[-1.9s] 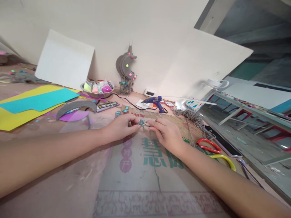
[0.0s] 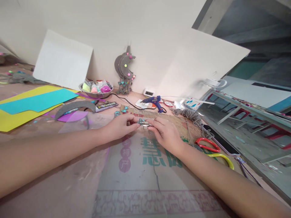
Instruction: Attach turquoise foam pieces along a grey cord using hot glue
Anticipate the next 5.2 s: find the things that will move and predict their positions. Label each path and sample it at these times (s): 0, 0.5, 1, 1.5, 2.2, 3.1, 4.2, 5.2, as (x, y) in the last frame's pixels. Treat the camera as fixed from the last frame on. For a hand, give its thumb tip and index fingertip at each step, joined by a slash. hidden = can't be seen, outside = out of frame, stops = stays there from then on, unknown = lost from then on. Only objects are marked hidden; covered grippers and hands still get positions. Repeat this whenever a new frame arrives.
small pink thread snips: (146, 124) (146, 124) (146, 124) (147, 124) (147, 124) (148, 124) (150, 120) (154, 131)
left hand: (140, 125)/(135, 130) (140, 127)/(136, 131) (141, 126)/(136, 131) (140, 125)/(136, 130) (140, 125)/(139, 129) (141, 126)/(136, 131) (141, 125)/(138, 129) (141, 124)/(141, 125)
right hand: (150, 127)/(146, 121) (150, 128)/(145, 123) (150, 128)/(146, 122) (150, 127)/(146, 120) (149, 128)/(146, 120) (149, 127)/(145, 121) (153, 124)/(150, 117) (149, 133)/(143, 131)

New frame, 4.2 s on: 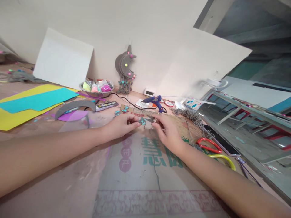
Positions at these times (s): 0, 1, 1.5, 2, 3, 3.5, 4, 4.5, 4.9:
small pink thread snips: (151, 120) (154, 131) (157, 124) (157, 122) (156, 117) (140, 115) stops
blue hot glue gun: (156, 101) (156, 101) (156, 101) (156, 101) (156, 101) (156, 101) (154, 100) (159, 98) (169, 107)
grey cord: (191, 133) (191, 133) (191, 133) (180, 136) (157, 143) (154, 142) stops
left hand: (141, 124)/(138, 129) (142, 123)/(142, 125) (142, 124)/(140, 127) (139, 120)/(137, 121) (140, 120)/(138, 123) stops
right hand: (153, 123)/(150, 117) (150, 133)/(144, 130) (151, 124)/(152, 121) unknown

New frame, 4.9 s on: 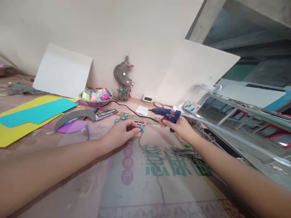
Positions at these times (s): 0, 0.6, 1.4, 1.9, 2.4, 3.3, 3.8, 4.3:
blue hot glue gun: (168, 114) (169, 133) (166, 136) stops
right hand: (164, 120)/(162, 120) (161, 138)/(162, 139) (159, 141)/(164, 140) (159, 140)/(163, 140) (159, 140)/(163, 139) (159, 139)/(163, 138) (159, 139)/(162, 136) (159, 138)/(161, 135)

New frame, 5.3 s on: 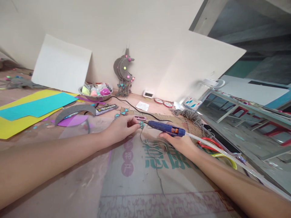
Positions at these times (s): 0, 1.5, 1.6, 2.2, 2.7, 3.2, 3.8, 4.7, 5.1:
blue hot glue gun: (166, 128) (159, 100) (156, 100) stops
right hand: (159, 133)/(163, 133) (155, 104)/(157, 104) (152, 103)/(154, 103) (157, 111)/(159, 109) (144, 127)/(150, 127) (149, 124)/(148, 126) (147, 124)/(149, 120) (145, 124)/(145, 127) (144, 125)/(145, 130)

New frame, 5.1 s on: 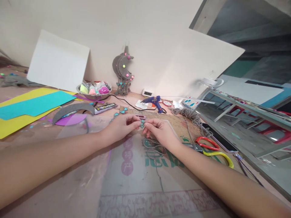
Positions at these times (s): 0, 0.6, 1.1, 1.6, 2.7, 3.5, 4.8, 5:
turquoise foam ornament edged with cord: (142, 124) (143, 126) (143, 129) (143, 130) (143, 126) (142, 127) (145, 129) (145, 130)
left hand: (141, 124)/(140, 126) (140, 126)/(139, 129) (142, 128)/(143, 130) (142, 129)/(143, 131) (140, 124)/(140, 128) (141, 125)/(140, 129) (142, 128)/(145, 130) (143, 129)/(145, 131)

